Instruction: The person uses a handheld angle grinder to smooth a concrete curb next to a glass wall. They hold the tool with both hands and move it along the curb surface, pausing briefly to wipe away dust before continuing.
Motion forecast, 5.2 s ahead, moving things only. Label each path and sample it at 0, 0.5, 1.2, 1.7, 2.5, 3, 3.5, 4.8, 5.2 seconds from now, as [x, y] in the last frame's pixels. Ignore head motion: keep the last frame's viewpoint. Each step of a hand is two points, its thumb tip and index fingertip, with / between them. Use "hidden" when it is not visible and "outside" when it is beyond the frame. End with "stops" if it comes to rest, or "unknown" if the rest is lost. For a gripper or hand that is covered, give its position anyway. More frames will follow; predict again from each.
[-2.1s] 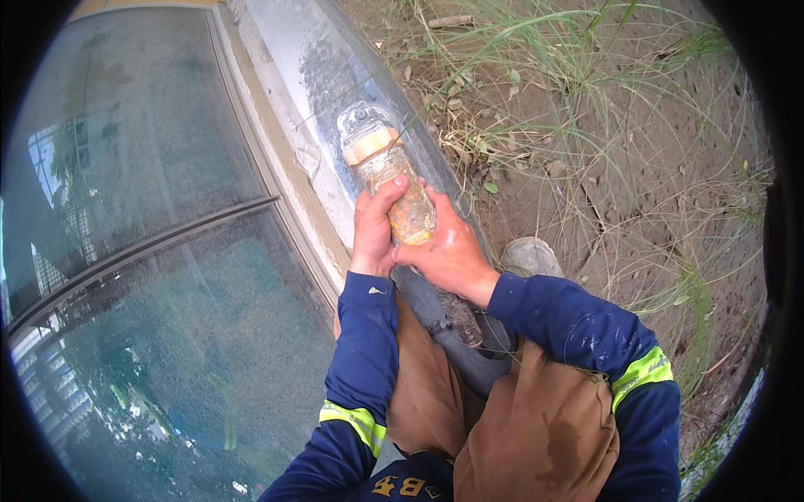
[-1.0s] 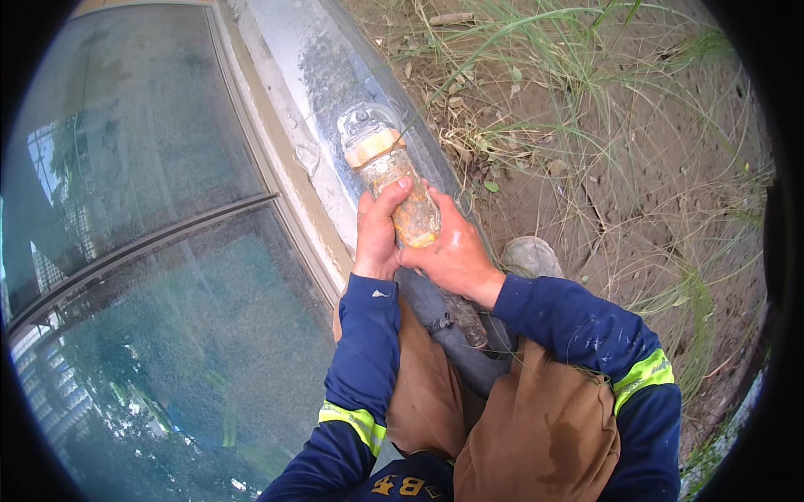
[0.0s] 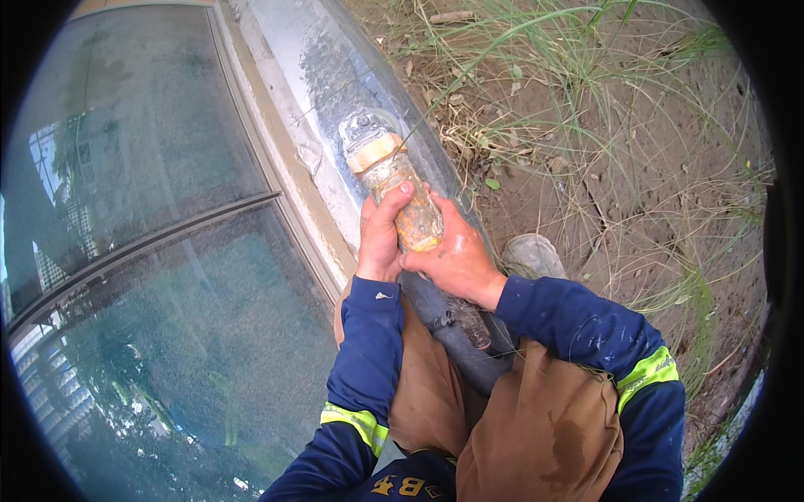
orange and gray angle grinder: [415, 217] [418, 223] [421, 228] [424, 231] [411, 210] [418, 249] [441, 284] [451, 290] [450, 288]
left hand: [405, 186]/[412, 177] [404, 191]/[415, 184] [408, 196]/[419, 189] [409, 197]/[420, 191] [394, 175]/[406, 170] [402, 220]/[420, 213] [439, 265]/[443, 245] [451, 269]/[453, 254] [448, 264]/[448, 248]
right hand: [406, 255]/[436, 190] [410, 260]/[437, 197] [410, 265]/[442, 199] [417, 268]/[443, 203] [400, 248]/[431, 181] [410, 288]/[440, 219] [432, 326]/[463, 260] [443, 327]/[470, 265] [442, 324]/[466, 264]

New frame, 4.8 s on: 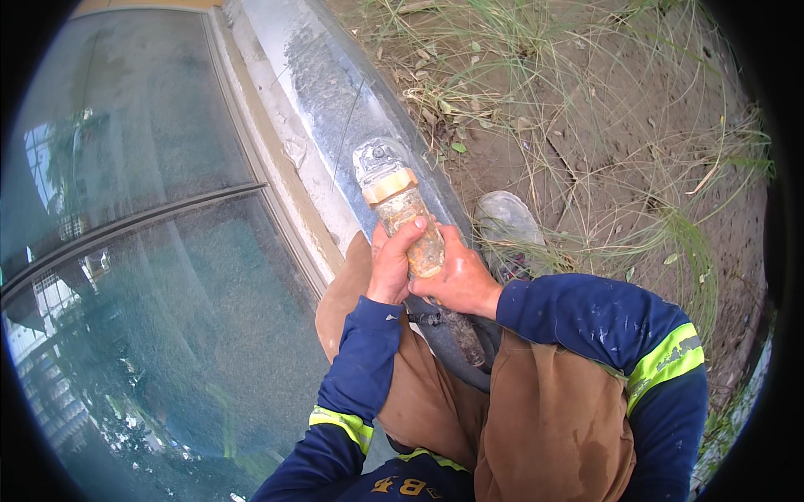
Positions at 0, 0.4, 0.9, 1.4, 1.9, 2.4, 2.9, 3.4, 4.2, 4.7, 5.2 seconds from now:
orange and gray angle grinder: [421, 245] [419, 242] [422, 244] [421, 246] [423, 250] [427, 255] [430, 256] [423, 239] [418, 233] stops
left hand: [418, 219]/[421, 210] [414, 214]/[416, 205] [420, 219]/[421, 207] [418, 221]/[419, 210] [420, 224]/[422, 212] [424, 228]/[425, 217] [426, 228]/[427, 218] [417, 213]/[422, 205] [410, 203]/[414, 196] stops
right hand: [414, 282]/[440, 223] [413, 278]/[435, 222] [413, 283]/[438, 226] [414, 284]/[438, 225] [417, 289]/[441, 229] [420, 292]/[444, 236] [424, 293]/[446, 234] [415, 277]/[441, 220] [411, 269]/[434, 216] stops

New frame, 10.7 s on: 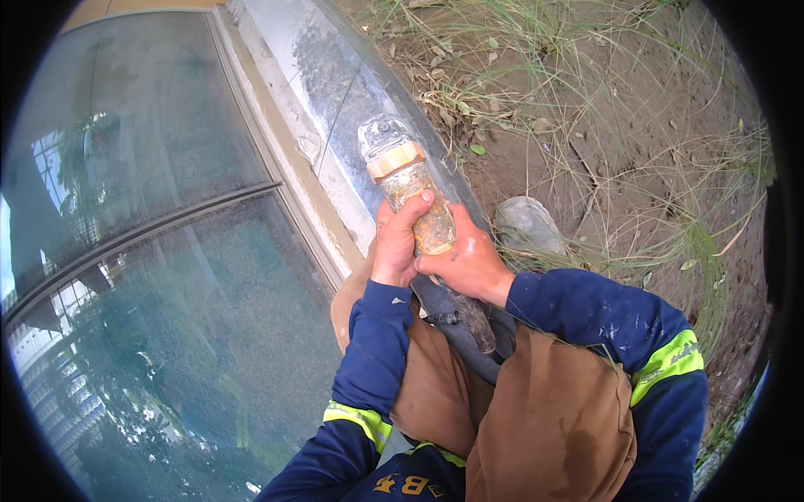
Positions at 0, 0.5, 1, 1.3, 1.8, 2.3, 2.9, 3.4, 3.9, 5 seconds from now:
orange and gray angle grinder: [430, 223] [426, 228] [427, 230] [421, 221] [424, 213] [419, 210] [414, 205] [415, 203] [412, 199] [406, 189]
left hand: [423, 192]/[429, 186] [418, 198]/[421, 190] [419, 199]/[423, 192] [412, 190]/[418, 184] [414, 182]/[421, 176] [408, 177]/[416, 174] [402, 172]/[410, 169] [402, 170]/[412, 167] [399, 167]/[409, 163] [390, 156]/[404, 156]
right hand: [422, 259]/[445, 204] [421, 263]/[444, 207] [422, 265]/[443, 208] [417, 258]/[438, 202] [415, 249]/[440, 192] [414, 244]/[438, 188] [409, 240]/[434, 183] [408, 236]/[433, 180] [404, 231]/[432, 174] [399, 223]/[427, 170]

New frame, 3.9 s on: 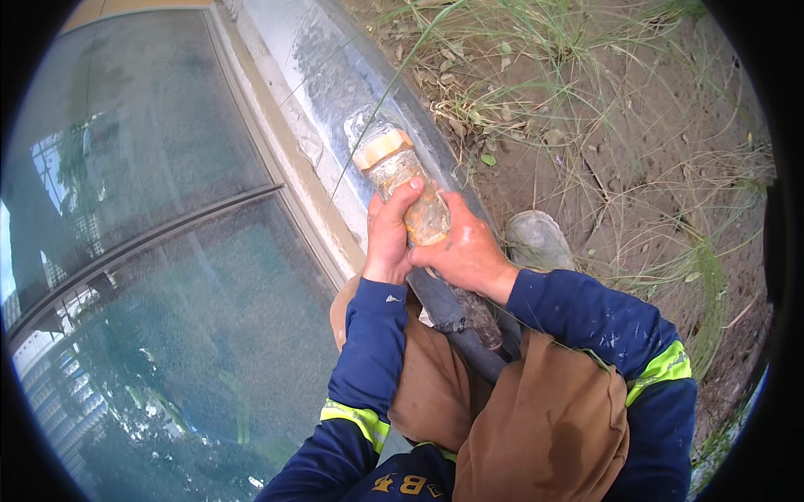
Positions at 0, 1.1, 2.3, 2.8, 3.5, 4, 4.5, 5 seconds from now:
orange and gray angle grinder: [423, 213] [417, 203] [410, 193] [413, 196] [420, 229] [413, 234] [414, 247] [422, 248]
left hand: [410, 181]/[419, 175] [400, 169]/[414, 167] [391, 155]/[401, 152] [395, 163]/[407, 159] [394, 194]/[419, 189] [386, 201]/[415, 191] [404, 230]/[413, 214] [424, 235]/[428, 218]
right hand: [416, 249]/[443, 186] [410, 240]/[438, 182] [401, 226]/[428, 167] [403, 234]/[431, 173] [417, 250]/[438, 200] [423, 243]/[431, 208] [407, 289]/[437, 220] [414, 293]/[441, 220]

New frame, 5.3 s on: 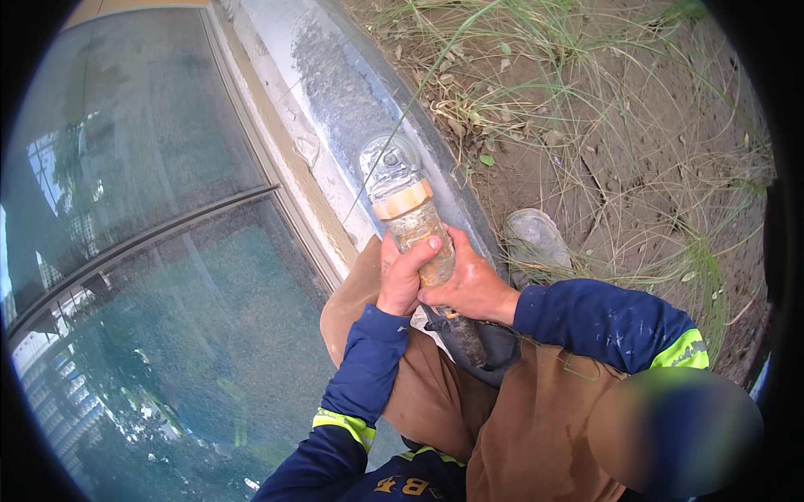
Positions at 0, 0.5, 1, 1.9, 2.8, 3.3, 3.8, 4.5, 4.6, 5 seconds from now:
orange and gray angle grinder: [428, 251] [435, 252] [434, 253] [474, 265] [481, 258] [483, 263] [481, 263] [468, 264] [479, 269] [463, 270]
left hand: [434, 240]/[429, 217] [441, 239]/[434, 216] [437, 240]/[433, 222] [456, 252]/[469, 215] [476, 243]/[486, 213] [485, 250]/[490, 223] [479, 251]/[486, 227] [464, 248]/[466, 225] [475, 253]/[479, 228] [456, 251]/[461, 228]
right hand: [422, 294]/[447, 226] [430, 294]/[453, 228] [430, 298]/[452, 230] [464, 290]/[469, 232] [469, 278]/[487, 223] [467, 283]/[484, 231] [472, 276]/[481, 233] [465, 284]/[468, 238] [472, 286]/[477, 240] [454, 289]/[467, 241]

